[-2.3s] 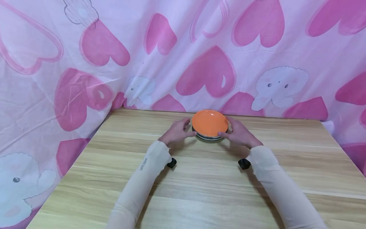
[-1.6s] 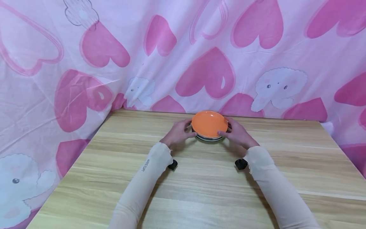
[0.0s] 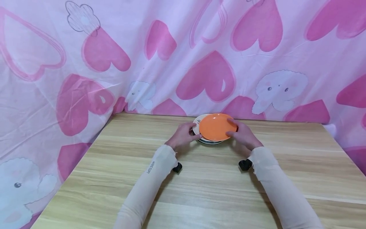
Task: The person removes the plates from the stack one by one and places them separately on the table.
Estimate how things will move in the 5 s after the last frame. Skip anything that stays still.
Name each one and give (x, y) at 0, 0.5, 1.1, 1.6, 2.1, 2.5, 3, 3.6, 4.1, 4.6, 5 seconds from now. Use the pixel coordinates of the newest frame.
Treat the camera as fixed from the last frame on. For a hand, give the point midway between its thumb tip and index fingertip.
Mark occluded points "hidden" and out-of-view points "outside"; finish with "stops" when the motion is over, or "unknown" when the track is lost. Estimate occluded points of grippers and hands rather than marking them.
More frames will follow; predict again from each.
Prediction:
orange plate: (218, 127) (221, 127) (226, 127) (231, 125) (236, 124) (241, 125) (245, 126) (247, 127) (250, 128) (251, 130) (250, 132)
right hand: (228, 126) (233, 126) (237, 125) (242, 125) (248, 124) (252, 124) (256, 125) (259, 126) (261, 127) (263, 129) (263, 131)

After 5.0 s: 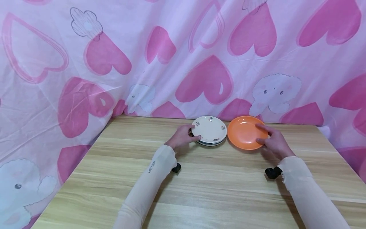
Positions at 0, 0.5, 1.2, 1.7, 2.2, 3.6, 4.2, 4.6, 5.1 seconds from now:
right hand: (259, 132) (260, 134) (259, 134) (259, 138) (259, 141) (239, 128) (226, 128) (222, 128) (223, 129)

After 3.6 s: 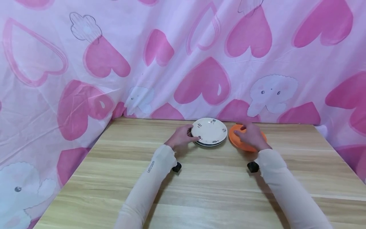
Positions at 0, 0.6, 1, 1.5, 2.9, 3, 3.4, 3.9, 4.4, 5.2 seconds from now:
cream plate with small printed motifs: (209, 131) (210, 131) (210, 131) (211, 131) (212, 130) (212, 129) (213, 128) (215, 128) (218, 127) (221, 127)
right hand: (237, 128) (224, 128) (220, 129) (221, 130) (224, 128) (224, 128) (224, 127) (227, 127) (229, 126) (233, 125)

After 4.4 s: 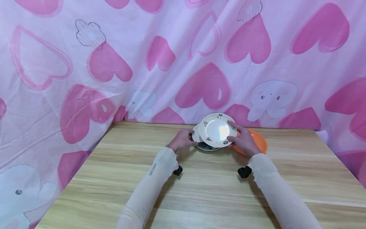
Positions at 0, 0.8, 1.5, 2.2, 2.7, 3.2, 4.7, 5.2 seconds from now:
cream plate with small printed motifs: (218, 130) (222, 131) (225, 132) (231, 135) (233, 137) (238, 140) (251, 154) (253, 158)
right hand: (230, 130) (233, 129) (236, 131) (242, 133) (244, 136) (249, 139) (262, 152) (263, 155)

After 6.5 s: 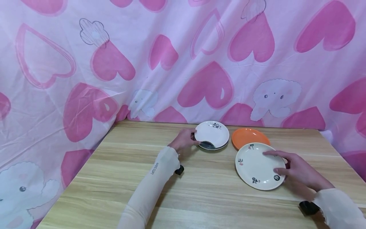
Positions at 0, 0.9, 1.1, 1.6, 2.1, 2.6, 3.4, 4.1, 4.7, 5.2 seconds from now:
cream plate with small printed motifs: (261, 166) (261, 172) (261, 173) (262, 174) (262, 176) stops
right hand: (270, 163) (270, 170) (269, 172) (269, 174) (269, 177) (269, 179) (273, 165) (249, 137) (236, 129) (229, 129)

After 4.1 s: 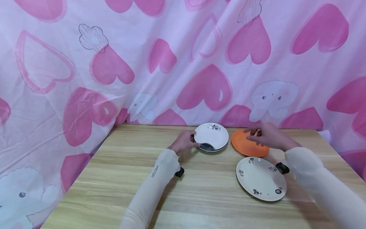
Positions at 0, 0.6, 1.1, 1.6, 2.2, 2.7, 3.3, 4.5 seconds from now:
right hand: (248, 138) (235, 131) (228, 131) (226, 133) (225, 135) (224, 137) (226, 138) (226, 135)

